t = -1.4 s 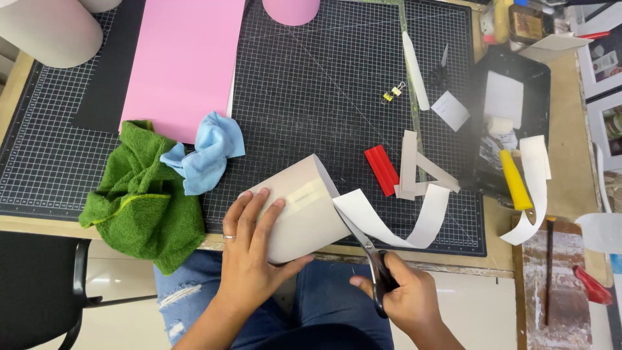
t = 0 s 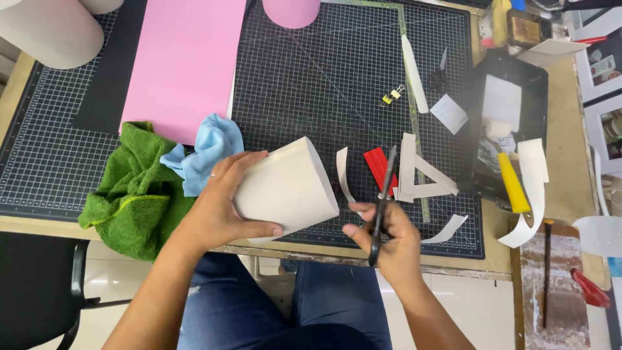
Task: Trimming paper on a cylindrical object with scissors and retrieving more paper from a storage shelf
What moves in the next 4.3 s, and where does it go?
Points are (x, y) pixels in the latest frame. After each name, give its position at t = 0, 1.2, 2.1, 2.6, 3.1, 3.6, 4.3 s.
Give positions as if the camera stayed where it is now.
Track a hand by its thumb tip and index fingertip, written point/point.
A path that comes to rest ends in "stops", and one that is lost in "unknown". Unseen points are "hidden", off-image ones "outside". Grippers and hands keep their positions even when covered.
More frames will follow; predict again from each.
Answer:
white paper cylinder: (284, 190) (266, 173) (266, 172) (268, 171) (269, 171) stops
black-handled scissors: (382, 206) (340, 203) (335, 209) (338, 208) (342, 205) (337, 203) (341, 197)
left hand: (276, 238)/(265, 154) (270, 224)/(248, 127) (267, 220)/(249, 125) (271, 218)/(249, 126) (275, 218)/(245, 125) (277, 215)/(244, 124) (284, 212)/(235, 126)
right hand: (343, 228)/(362, 217) (332, 244)/(360, 214) (324, 246)/(357, 224) (328, 242)/(362, 228) (331, 240)/(368, 225) (325, 240)/(362, 224) (334, 229)/(366, 218)

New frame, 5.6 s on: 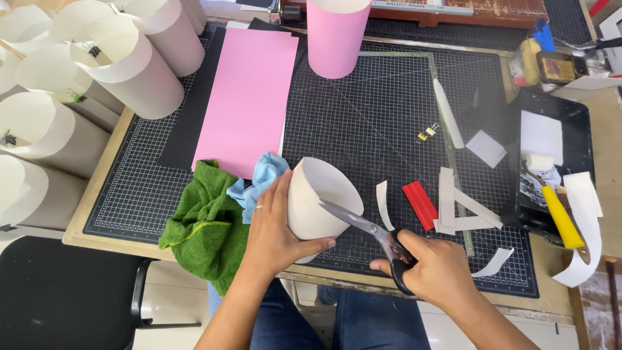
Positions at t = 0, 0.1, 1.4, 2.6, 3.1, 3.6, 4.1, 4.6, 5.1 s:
white paper cylinder: (321, 204) (320, 204) (329, 207) (330, 210) (334, 213) stops
black-handled scissors: (377, 231) (378, 230) (381, 240) (397, 237) (387, 244) (389, 245) (391, 246) (398, 246) (388, 252)
left hand: (332, 245)/(289, 172) (333, 244)/(289, 171) (350, 247)/(297, 186) (348, 248)/(297, 191) (350, 254)/(302, 193) (352, 252)/(302, 193) (352, 252)/(301, 194) (356, 254)/(301, 194) (356, 257)/(303, 199)
right hand: (374, 266)/(409, 256) (374, 263)/(410, 256) (369, 283)/(411, 272) (386, 284)/(424, 271) (378, 292)/(415, 271) (378, 291)/(417, 278) (382, 287)/(423, 278) (383, 288)/(425, 278) (379, 299)/(416, 284)

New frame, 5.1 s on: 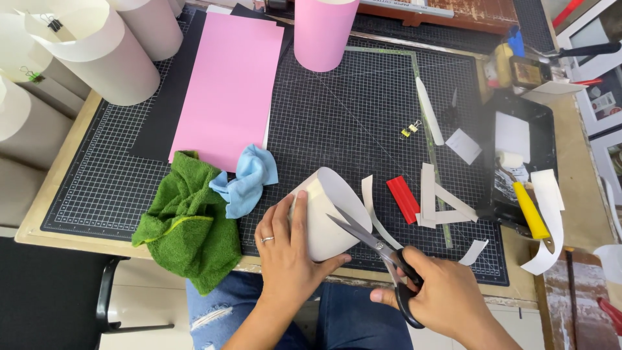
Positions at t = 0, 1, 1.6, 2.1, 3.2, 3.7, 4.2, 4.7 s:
black-handled scissors: (382, 249) (387, 251) (383, 252) (387, 252) (389, 256) (396, 251) (390, 252) (392, 256)
left hand: (352, 254)/(300, 195) (351, 256)/(302, 196) (354, 256)/(304, 199) (356, 255)/(305, 198) (357, 262)/(304, 202) (356, 262)/(307, 204) (358, 265)/(312, 204) (359, 264)/(314, 206)
right hand: (373, 295)/(408, 280) (380, 293)/(419, 285) (372, 298)/(410, 282) (378, 295)/(414, 286) (378, 300)/(419, 291) (381, 297)/(423, 285) (380, 300)/(419, 286) (384, 300)/(422, 293)

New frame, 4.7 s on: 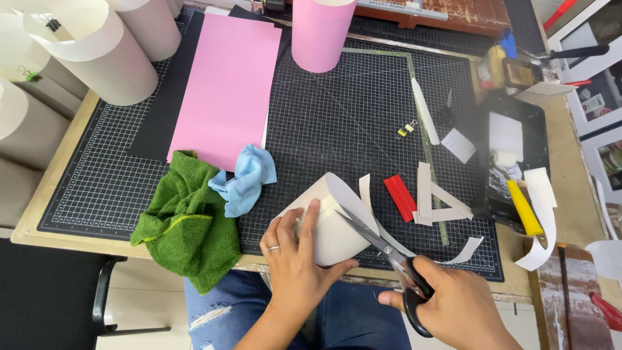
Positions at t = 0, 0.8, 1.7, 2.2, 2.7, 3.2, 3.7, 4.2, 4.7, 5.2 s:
white paper cylinder: (331, 220) (334, 221) (333, 222) (331, 218) (312, 210) (325, 211) (329, 212) stops
black-handled scissors: (391, 253) (394, 254) (390, 254) (414, 239) (373, 211) (386, 194) (379, 240) stops
left hand: (358, 261)/(313, 204) (358, 262)/(315, 206) (358, 263)/(315, 207) (353, 259)/(303, 201) (323, 250)/(284, 174) (341, 257)/(310, 173) (341, 259)/(304, 180) (340, 261)/(305, 185) stops
right hand: (383, 297)/(421, 289) (383, 302)/(426, 288) (382, 296)/(420, 295) (397, 281)/(432, 280) (351, 227)/(361, 216) (356, 227)/(369, 216) (370, 287)/(398, 267) (370, 288)/(401, 267) (370, 291)/(406, 274) (372, 289)/(410, 265)

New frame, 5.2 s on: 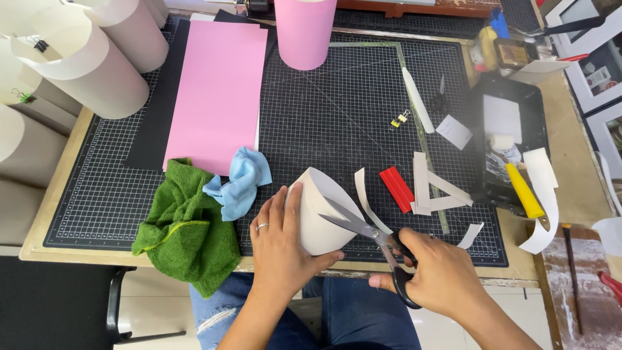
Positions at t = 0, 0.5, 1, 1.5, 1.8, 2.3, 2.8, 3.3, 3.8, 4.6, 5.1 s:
black-handled scissors: (378, 235) (376, 238) (379, 239) (379, 238) (379, 239) (381, 242) (380, 238) (381, 244) (383, 243) (384, 245) (399, 234)
right hand: (370, 282)/(407, 256) (370, 284)/(403, 265) (374, 285)/(410, 269) (374, 287)/(408, 264) (374, 287)/(410, 270) (377, 283)/(417, 272) (374, 287)/(408, 263) (372, 291)/(409, 275) (376, 291)/(415, 271) (379, 290)/(418, 274) (384, 267)/(423, 266)

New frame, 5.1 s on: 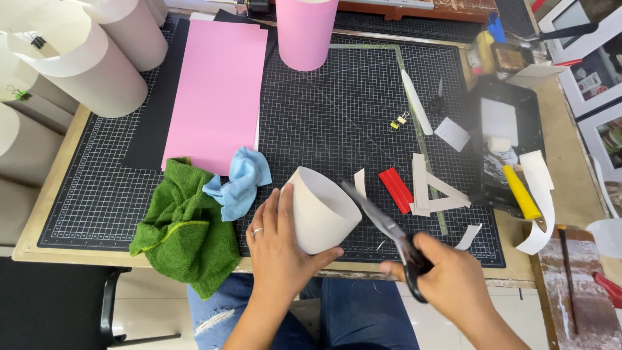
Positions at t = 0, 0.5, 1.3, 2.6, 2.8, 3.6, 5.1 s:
white paper cylinder: (321, 211) (302, 208) (309, 205) (306, 210) (308, 210) (315, 211) (319, 211)
black-handled scissors: (397, 235) (359, 200) (377, 217) (367, 234) (370, 236) (375, 239) (378, 236)
left hand: (340, 252)/(286, 187) (314, 249)/(278, 166) (322, 246)/(283, 164) (315, 250)/(278, 169) (319, 251)/(279, 171) (328, 256)/(284, 182) (335, 251)/(284, 185)
right hand: (382, 269)/(420, 267) (339, 224)/(349, 211) (364, 254)/(378, 232) (359, 274)/(396, 256) (363, 273)/(401, 259) (370, 281)/(404, 259) (373, 283)/(402, 258)

